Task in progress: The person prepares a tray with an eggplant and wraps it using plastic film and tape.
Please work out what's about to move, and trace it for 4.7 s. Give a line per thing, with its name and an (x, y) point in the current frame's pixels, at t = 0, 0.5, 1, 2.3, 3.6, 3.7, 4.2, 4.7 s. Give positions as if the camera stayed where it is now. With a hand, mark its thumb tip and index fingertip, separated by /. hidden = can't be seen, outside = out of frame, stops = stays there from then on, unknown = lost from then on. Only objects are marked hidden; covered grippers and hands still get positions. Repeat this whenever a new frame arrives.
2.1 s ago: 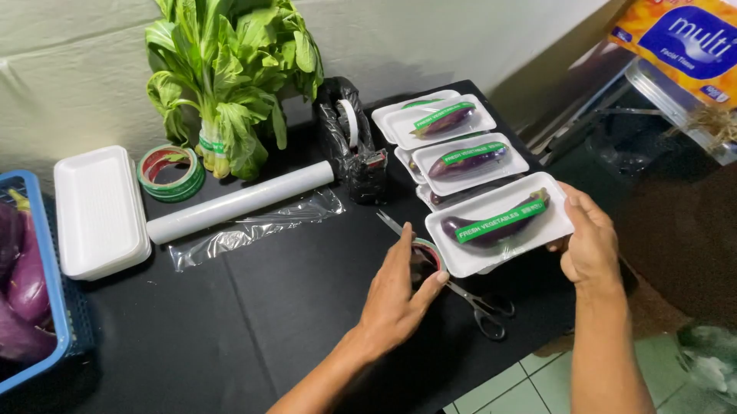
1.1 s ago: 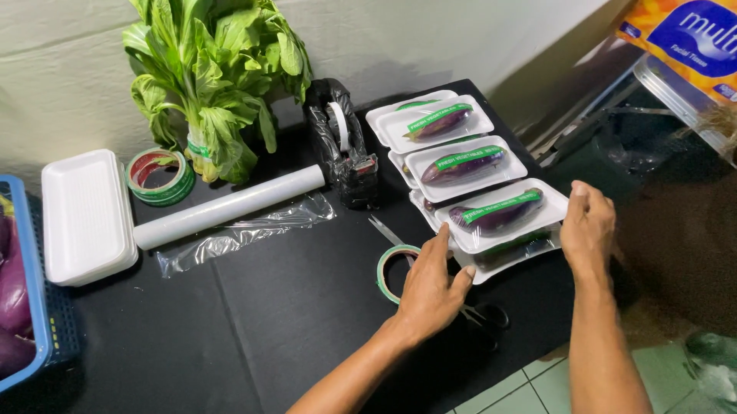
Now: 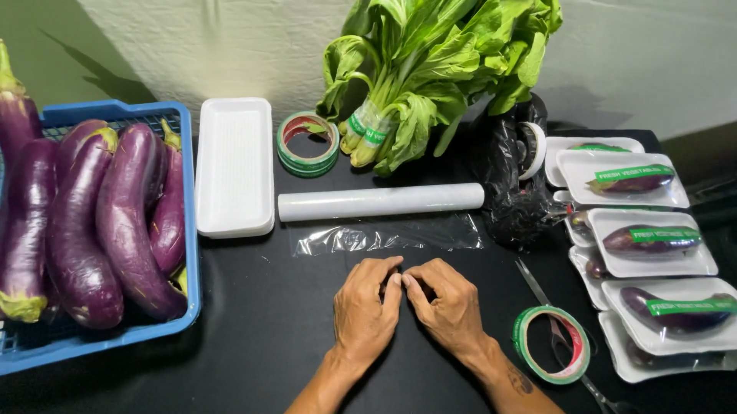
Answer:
roll of plastic film: (380, 201) (380, 201) (380, 201) (403, 307) (371, 275) (371, 283) (371, 310) (376, 344)
left hand: (395, 276)/(399, 259) (324, 268)/(326, 251) (293, 243)/(295, 242) (259, 267)/(284, 279) (276, 359)/(273, 355) (272, 372)/(274, 372) outside outside
right hand: (407, 276)/(408, 280) (479, 256)/(482, 238) (468, 239)/(466, 240) (608, 250)/(596, 257) (528, 350)/(526, 352) (521, 363)/(518, 354) (503, 398)/(503, 396) outside

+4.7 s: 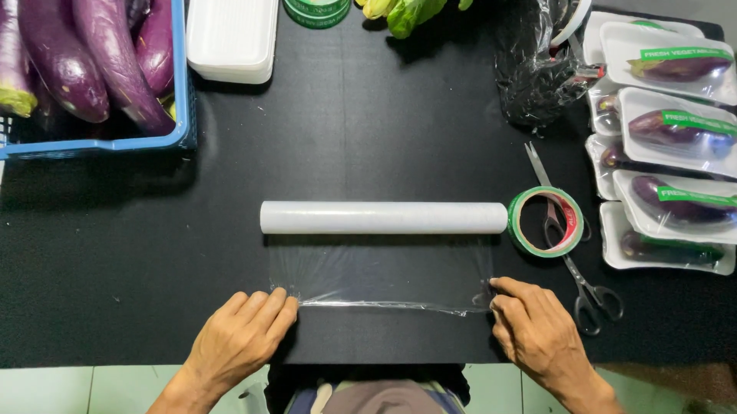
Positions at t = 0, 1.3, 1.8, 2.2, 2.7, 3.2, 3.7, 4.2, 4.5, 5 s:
roll of plastic film: (383, 217) (380, 235) (388, 223) (388, 193) (393, 153) (395, 137) (397, 140) (401, 120) (399, 107) (397, 94)
left hand: (280, 303)/(288, 303) (400, 337)/(427, 299) (404, 361)/(434, 296) (406, 359)/(452, 305) (410, 359)/(457, 309) (415, 354)/(451, 287) (402, 253)/(415, 192) (404, 260)/(417, 203) (406, 263)/(423, 193) (404, 265)/(421, 194)
right hand: (501, 311)/(500, 307) (487, 344)/(484, 319) (364, 287)/(383, 221) (344, 200)/(397, 141) (366, 100)/(411, 58) (388, 60)/(421, 32) (400, 99)/(417, 62) (375, 110)/(431, 77) (384, 70)/(441, 39) (401, 54)/(451, 15)

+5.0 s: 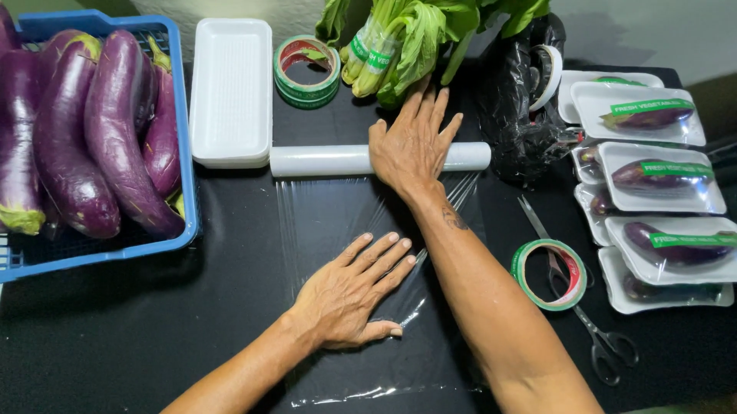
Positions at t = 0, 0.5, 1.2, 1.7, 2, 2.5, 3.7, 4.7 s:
roll of plastic film: (380, 159) (379, 156) (381, 153) (382, 151) (382, 153) (379, 134) (389, 133) (389, 133)
left hand: (405, 333)/(414, 259) (405, 341)/(419, 272) (409, 350)/(426, 282) (396, 249)/(393, 186) (400, 248)/(395, 188) (397, 251)/(392, 189) (328, 408)/(322, 381) (304, 404)/(307, 404)
right hand: (381, 126)/(423, 88) (381, 118)/(410, 85) (382, 97)/(396, 89) (376, 86)/(401, 96) (390, 106)/(401, 109) (372, 126)/(421, 112) (508, 395)/(509, 366) (511, 397)/(506, 389)

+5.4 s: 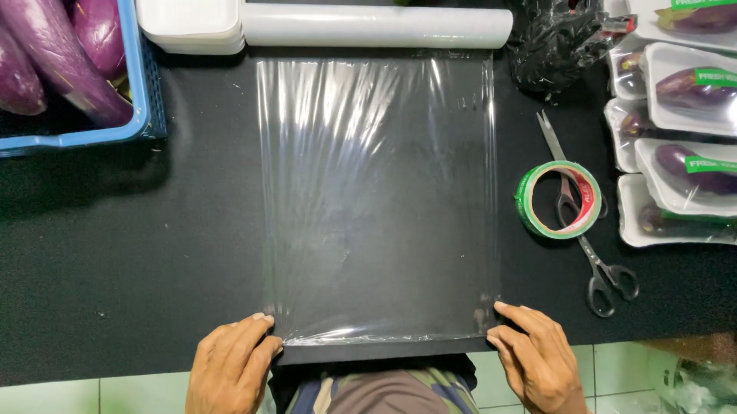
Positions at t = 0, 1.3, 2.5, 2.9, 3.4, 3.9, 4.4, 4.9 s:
roll of plastic film: (377, 26) (388, 39) outside outside stops
left hand: (270, 343)/(277, 340) (287, 346)/(296, 328) (432, 199)/(419, 126) (434, 202)/(419, 130) (433, 203)/(416, 141) (435, 205)/(412, 152) (436, 206)/(423, 134) (437, 206)/(426, 131)
right hand: (495, 341)/(494, 330) (538, 363)/(525, 353) outside outside (350, 41)/(357, 23) (338, 41)/(355, 27) (402, 38)/(416, 41) (439, 53)/(460, 41)

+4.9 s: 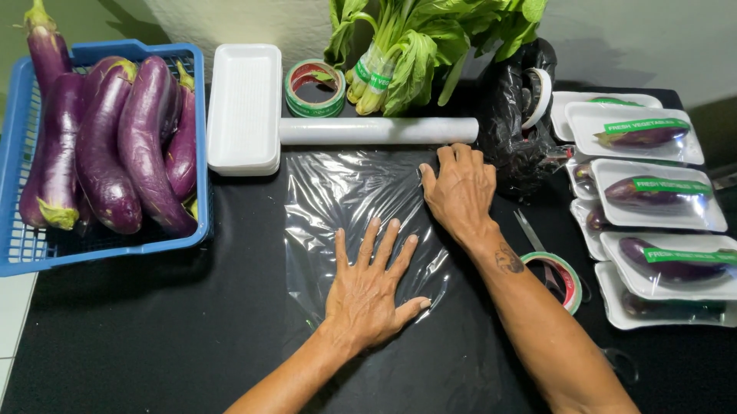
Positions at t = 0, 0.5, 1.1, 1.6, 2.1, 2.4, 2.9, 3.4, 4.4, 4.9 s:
white foam tray: (244, 107) (244, 107) (244, 107) (233, 106) (220, 66) (407, 149) (432, 148) (410, 153) (388, 167) (397, 197)
long purple eggplant: (60, 151) (60, 151) (60, 151) (60, 151) (60, 151) (60, 151) (60, 151) (55, 149) (304, 147) (394, 198)
left hand: (431, 301)/(415, 235) (430, 302)/(408, 236) (406, 267)/(381, 226) (266, 162)/(257, 166) (186, 148)/(197, 162) (372, 255)/(368, 258) (314, 224)/(323, 198) (66, 181)/(28, 178) (321, 203)/(293, 131) (411, 258)/(383, 182)
right hand: (424, 168)/(441, 159) (430, 170)/(452, 161) (417, 247)/(406, 213) (415, 264)/(408, 229) (359, 290)/(358, 248) (440, 254)/(416, 141) (441, 221)/(388, 169) (428, 236)/(375, 174) (424, 221)/(366, 192) (394, 235)/(383, 221)

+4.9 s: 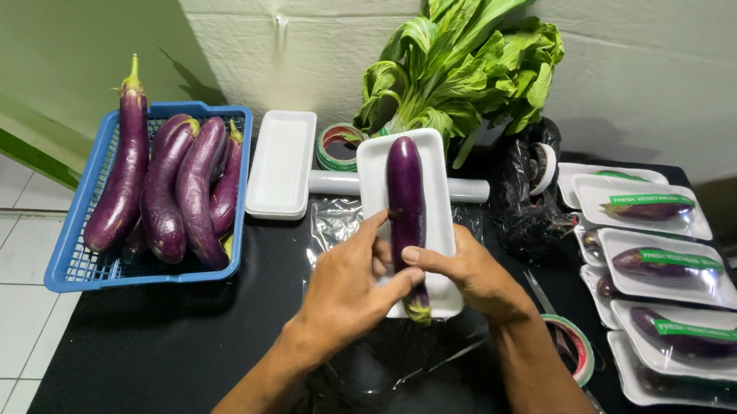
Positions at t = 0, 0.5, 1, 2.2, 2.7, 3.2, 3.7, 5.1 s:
white foam tray: (410, 223) (382, 245) (373, 221) (380, 220) (347, 234) (208, 320) (174, 331) (365, 342)
long purple eggplant: (408, 224) (378, 241) (373, 224) (387, 223) (370, 232) (243, 320) (217, 320) (369, 314)
left hand: (419, 274)/(399, 209) (351, 216)/(342, 182) (315, 186)/(311, 167) (350, 228)/(321, 162) (334, 240)/(305, 190) (194, 338)/(175, 294) (174, 333)/(155, 297) (337, 317)/(321, 286)
right hand: (406, 253)/(396, 244) (432, 275)/(421, 202) (439, 247)/(430, 212) (448, 227)/(444, 197) (431, 230)/(431, 192) outside outside outside

